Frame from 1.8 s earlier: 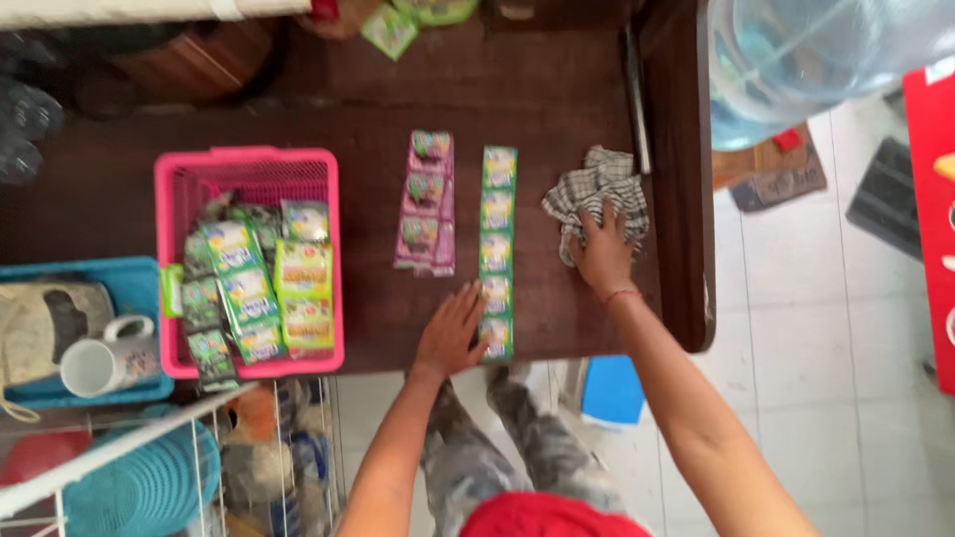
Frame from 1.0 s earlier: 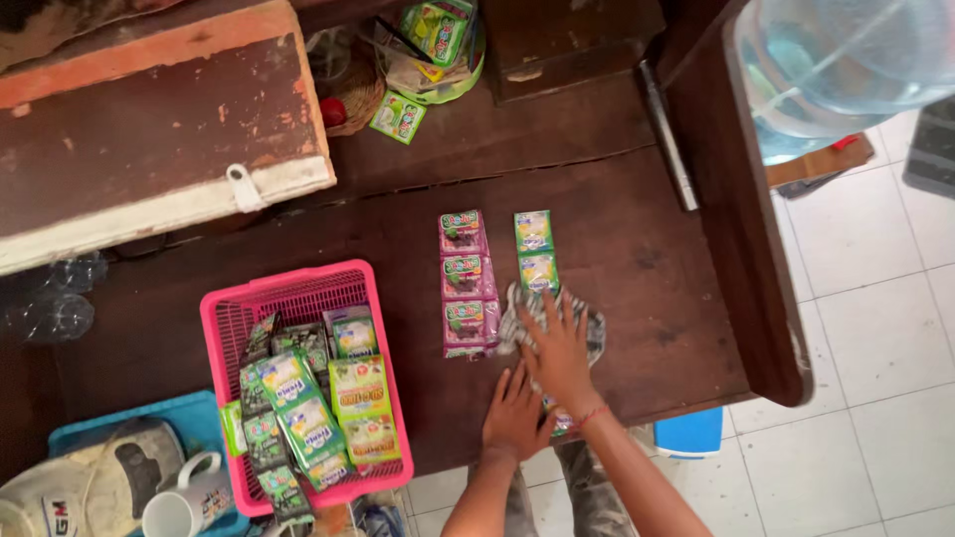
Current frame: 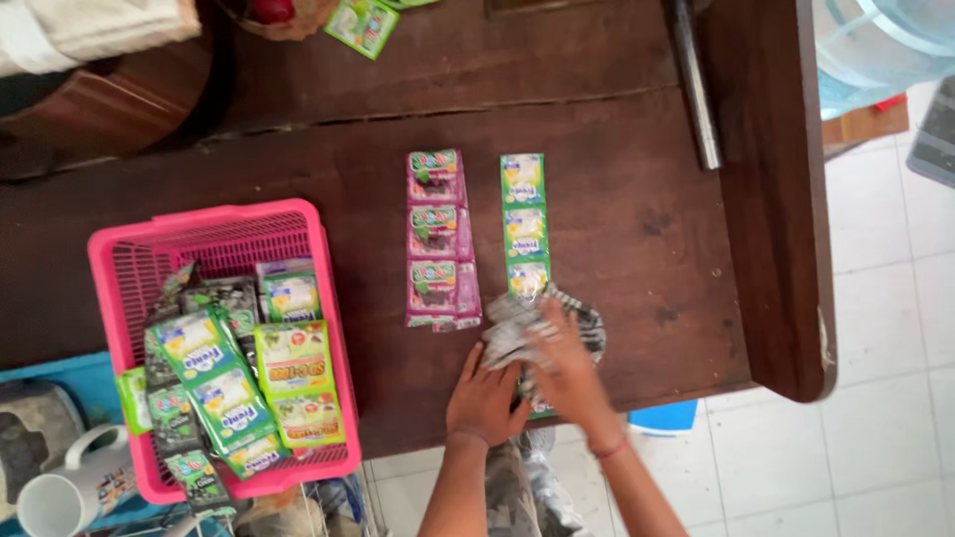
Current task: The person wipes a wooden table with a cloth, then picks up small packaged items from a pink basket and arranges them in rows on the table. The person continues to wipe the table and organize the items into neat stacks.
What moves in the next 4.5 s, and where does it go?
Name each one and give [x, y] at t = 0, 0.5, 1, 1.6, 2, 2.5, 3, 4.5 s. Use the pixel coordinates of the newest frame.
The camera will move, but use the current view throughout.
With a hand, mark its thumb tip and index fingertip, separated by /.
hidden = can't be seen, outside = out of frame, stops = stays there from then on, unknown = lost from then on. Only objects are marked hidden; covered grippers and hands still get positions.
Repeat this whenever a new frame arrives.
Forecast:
checkered cloth: [543, 331] [570, 179] [534, 341] [553, 150] [542, 354] [535, 196] [574, 375] [636, 234]
right hand: [535, 359]/[521, 328] [548, 182]/[551, 148] [525, 362]/[513, 332] [560, 159]/[572, 129] [535, 371]/[519, 344] [517, 203]/[514, 176] [559, 400]/[548, 374] [505, 271]/[536, 261]

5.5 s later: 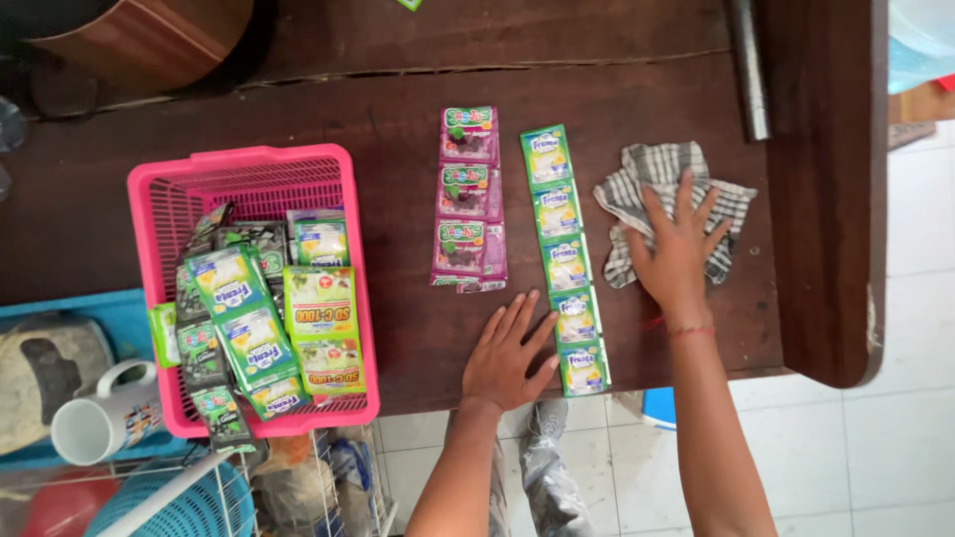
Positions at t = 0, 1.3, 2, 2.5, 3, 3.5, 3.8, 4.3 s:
checkered cloth: [675, 209] [624, 343] [604, 354] [572, 201] [609, 352] [583, 222] stops
right hand: [639, 226]/[658, 185] [601, 367]/[600, 329] [589, 393]/[579, 357] [557, 235]/[550, 191] [593, 386]/[585, 350] [566, 254]/[560, 213] [566, 259]/[562, 219] [570, 259]/[565, 212]

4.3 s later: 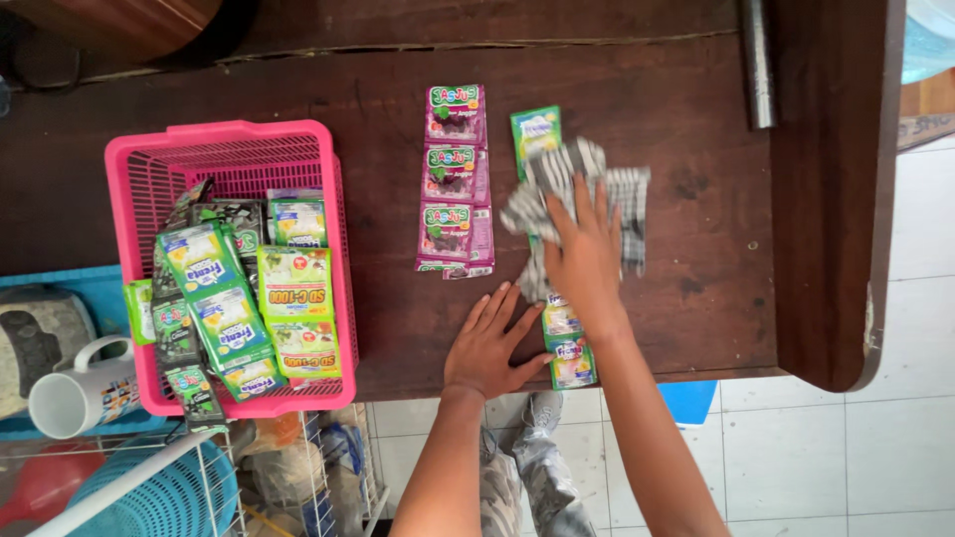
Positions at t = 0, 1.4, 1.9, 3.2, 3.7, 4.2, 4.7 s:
checkered cloth: [576, 209] [689, 195] [689, 195] [564, 233] [556, 168] [594, 299] [570, 196]
green Frenta sachet strip: [555, 295] [552, 246] [542, 254] stops
left hand: [549, 357]/[537, 307] [525, 341]/[521, 293] [536, 342]/[518, 286] [535, 369]/[528, 352] [549, 353]/[545, 329] [546, 364]/[539, 325] [551, 362]/[539, 317]
right hand: [555, 245]/[551, 196] [541, 273]/[567, 250] [560, 291]/[570, 264] [548, 267]/[531, 236] [536, 201]/[524, 165] [587, 334]/[581, 297] [551, 237]/[536, 195]

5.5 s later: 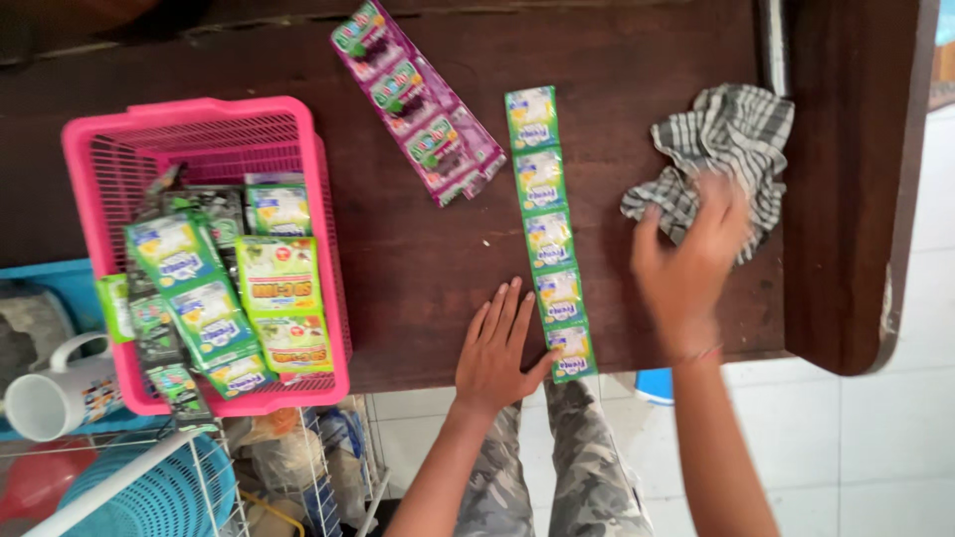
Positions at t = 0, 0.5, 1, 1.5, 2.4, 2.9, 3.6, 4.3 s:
green Frenta sachet strip: [549, 239] [544, 239] [592, 325] outside outside [169, 337] [220, 268] [220, 268]
purple Jasjus sachet strip: [415, 104] [415, 104] [415, 104] [415, 104] [415, 104] [415, 104] [415, 104] [531, 177]
left hand: [557, 350]/[524, 294] [555, 347]/[524, 291] [546, 361]/[547, 331] outside outside [50, 417]/[56, 384] outside [505, 276]/[496, 248]
right hand: [642, 210]/[687, 178] [557, 248]/[571, 238] [616, 372]/[615, 360] outside outside [194, 433]/[187, 375] [446, 248]/[455, 182] [548, 267]/[576, 244]

